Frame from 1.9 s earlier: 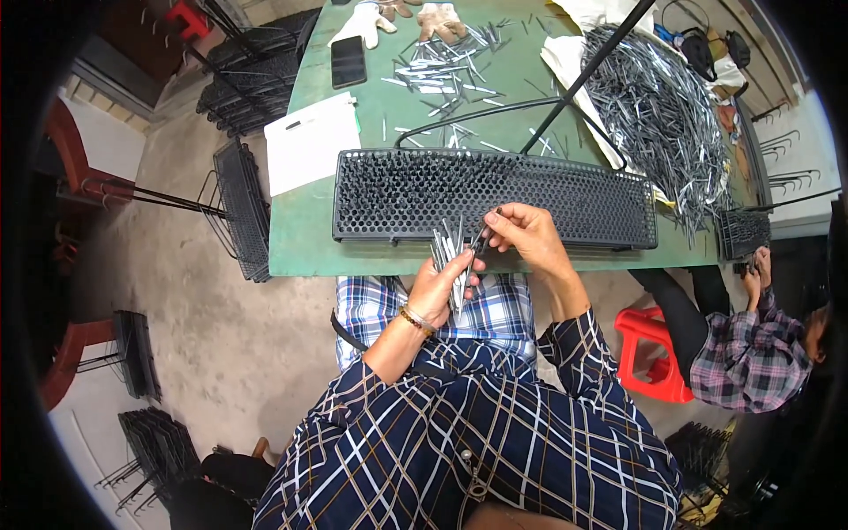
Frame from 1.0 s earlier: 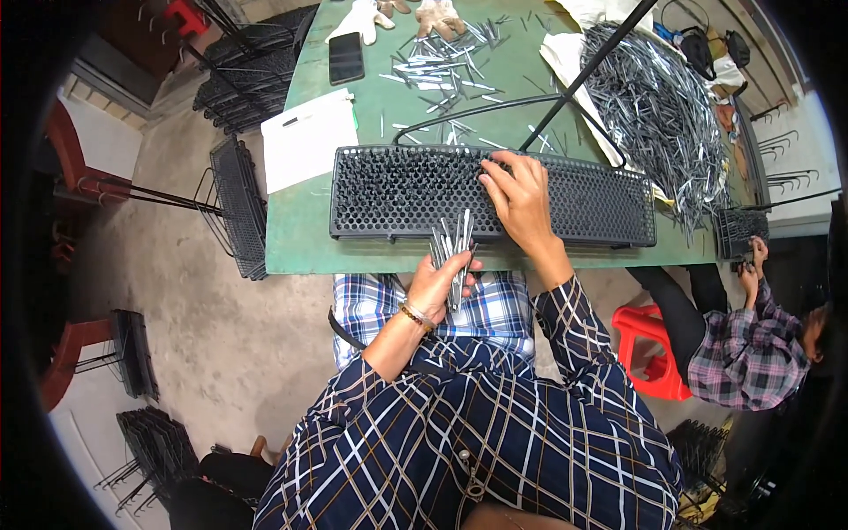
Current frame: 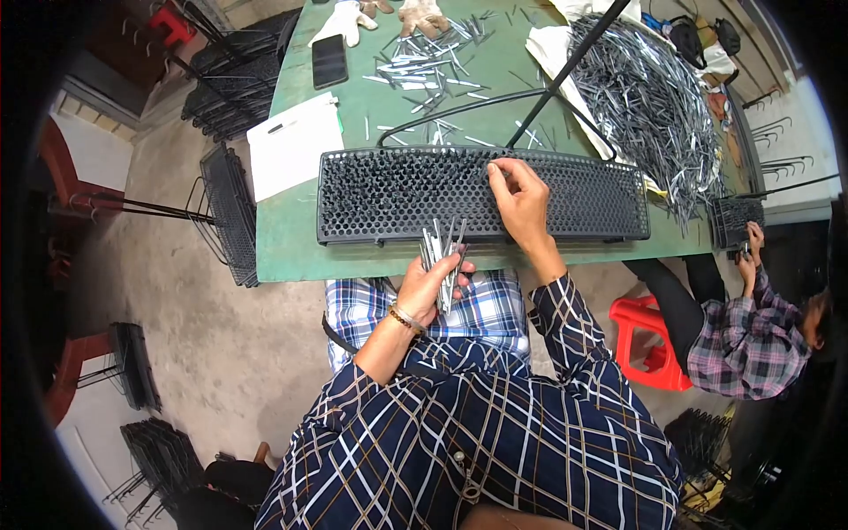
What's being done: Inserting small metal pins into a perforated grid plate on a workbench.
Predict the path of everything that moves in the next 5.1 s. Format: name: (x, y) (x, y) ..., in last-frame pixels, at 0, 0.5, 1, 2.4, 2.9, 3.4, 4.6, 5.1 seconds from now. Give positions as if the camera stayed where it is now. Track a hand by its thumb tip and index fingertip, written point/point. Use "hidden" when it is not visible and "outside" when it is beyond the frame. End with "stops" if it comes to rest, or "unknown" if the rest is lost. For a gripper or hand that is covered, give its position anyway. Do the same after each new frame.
thin metal pin: hidden hidden (460, 241) (453, 182) hidden hidden hidden hidden
thin metal pin: hidden hidden hidden hidden (461, 239) (477, 171) (456, 177) hidden
right hand: (494, 170)/(496, 167) (491, 182)/(495, 176) (465, 219)/(467, 215) (460, 181)/(463, 172) (463, 219)/(464, 219) (482, 172)/(485, 162) (463, 180)/(464, 171) (460, 211)/(462, 204)

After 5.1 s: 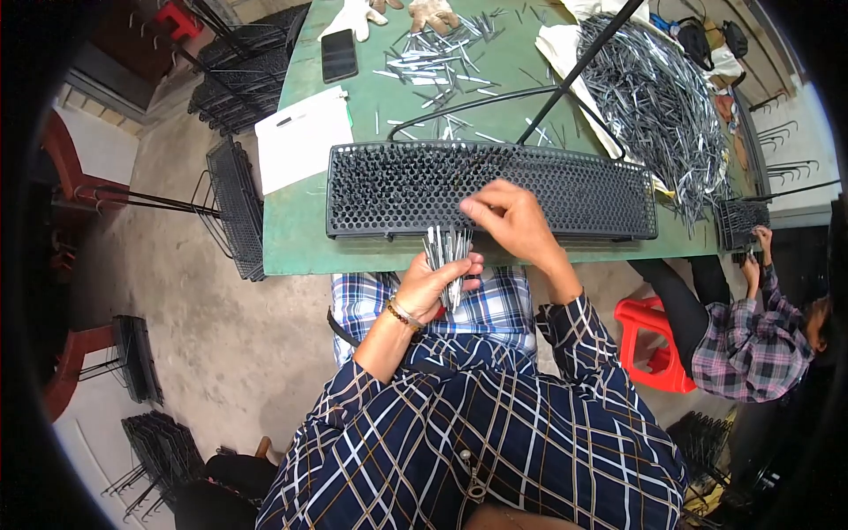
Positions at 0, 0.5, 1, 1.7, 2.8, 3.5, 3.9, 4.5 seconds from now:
thin metal pin: hidden (477, 208) (475, 170) (481, 169) (475, 173) hidden hidden hidden
thin metal pin: hidden hidden hidden hidden hidden (466, 240) (472, 182) (456, 184)
right hand: (472, 206)/(473, 199) (490, 189)/(485, 188) (483, 170)/(481, 162) (492, 169)/(488, 161) (483, 177)/(482, 169) (472, 221)/(472, 221) (479, 181)/(476, 178) (461, 197)/(463, 179)

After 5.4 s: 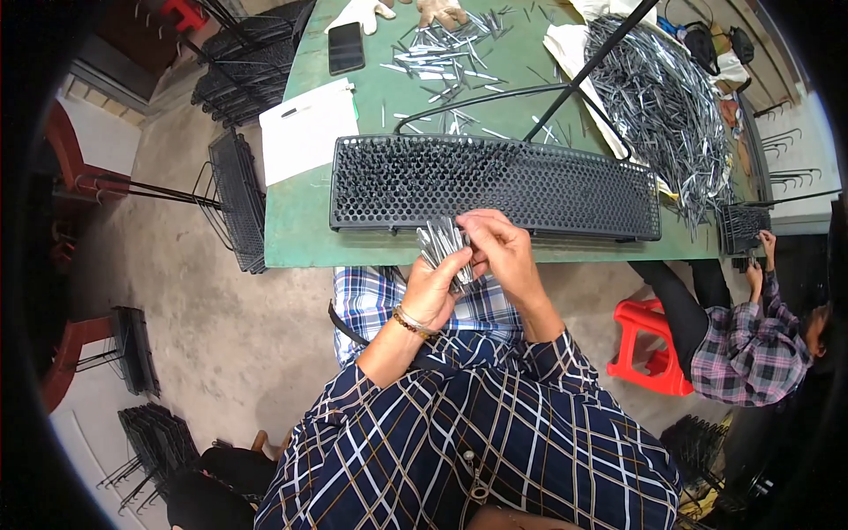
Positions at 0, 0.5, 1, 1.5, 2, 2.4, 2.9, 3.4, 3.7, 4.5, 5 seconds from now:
thin metal pin: hidden hidden (476, 238) (469, 231) (478, 250) (472, 238) (475, 177) (473, 182) (472, 183) (467, 185) hidden
left hand: (463, 247)/(468, 233) (468, 257)/(472, 248) (463, 253)/(467, 246) (462, 243)/(465, 238) (471, 254)/(470, 251) (467, 249)/(469, 247) (468, 252)/(473, 248) (469, 252)/(473, 249) (471, 253)/(475, 250) (471, 254)/(475, 248) (469, 252)/(473, 243)
right hand: (475, 224)/(462, 222) (472, 237)/(466, 237) (485, 215)/(482, 209) (476, 208)/(471, 203) (475, 227)/(471, 222) (476, 227)/(471, 219) (484, 177)/(482, 166) (483, 185)/(481, 174) (482, 186)/(480, 178) (476, 193)/(473, 176) (477, 217)/(473, 209)

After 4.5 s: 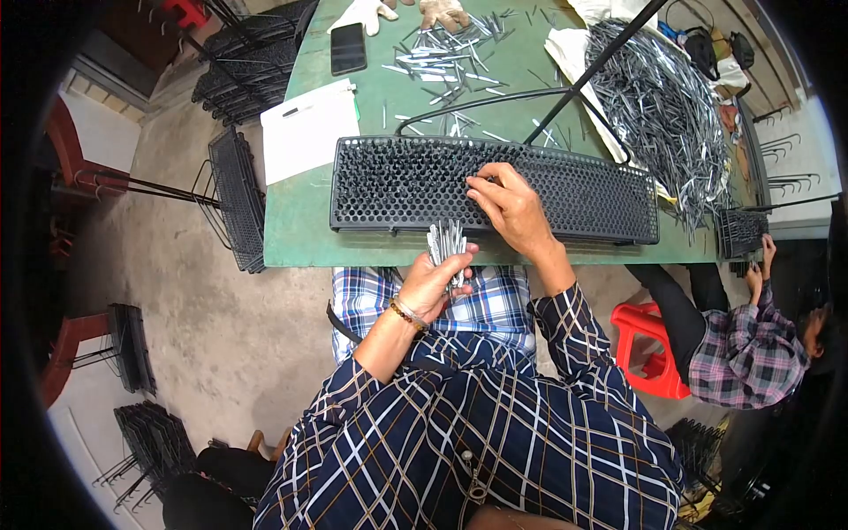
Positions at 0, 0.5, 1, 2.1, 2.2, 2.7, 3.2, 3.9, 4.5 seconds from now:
thin metal pin: hidden hidden (464, 238) (473, 212) hidden hidden hidden hidden hidden
thin metal pin: hidden hidden hidden hidden hidden hidden (461, 248) (465, 267) (458, 184)
left hand: (470, 255)/(475, 250) (469, 253)/(473, 244) (470, 256)/(474, 249) (454, 252)/(458, 249) (453, 249)/(458, 246) (454, 249)/(463, 245) (463, 258)/(469, 252) (457, 252)/(463, 246) (452, 252)/(455, 247)
right hand: (477, 195)/(474, 178) (477, 218)/(473, 211) (471, 236)/(466, 231) (489, 206)/(486, 200) (484, 225)/(483, 214) (472, 264)/(481, 244) (470, 249)/(467, 246) (465, 249)/(460, 241) (464, 179)/(465, 171)

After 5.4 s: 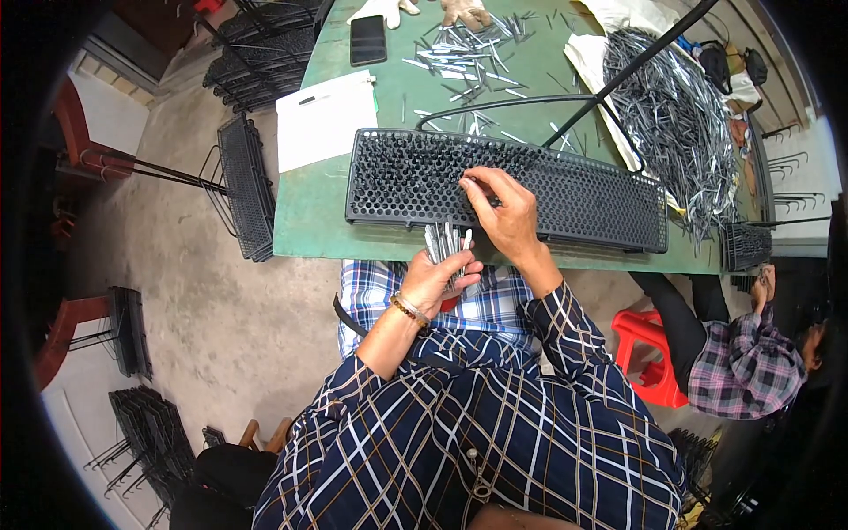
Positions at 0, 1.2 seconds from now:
right hand: (469, 184)/(472, 174) (479, 227)/(480, 216)

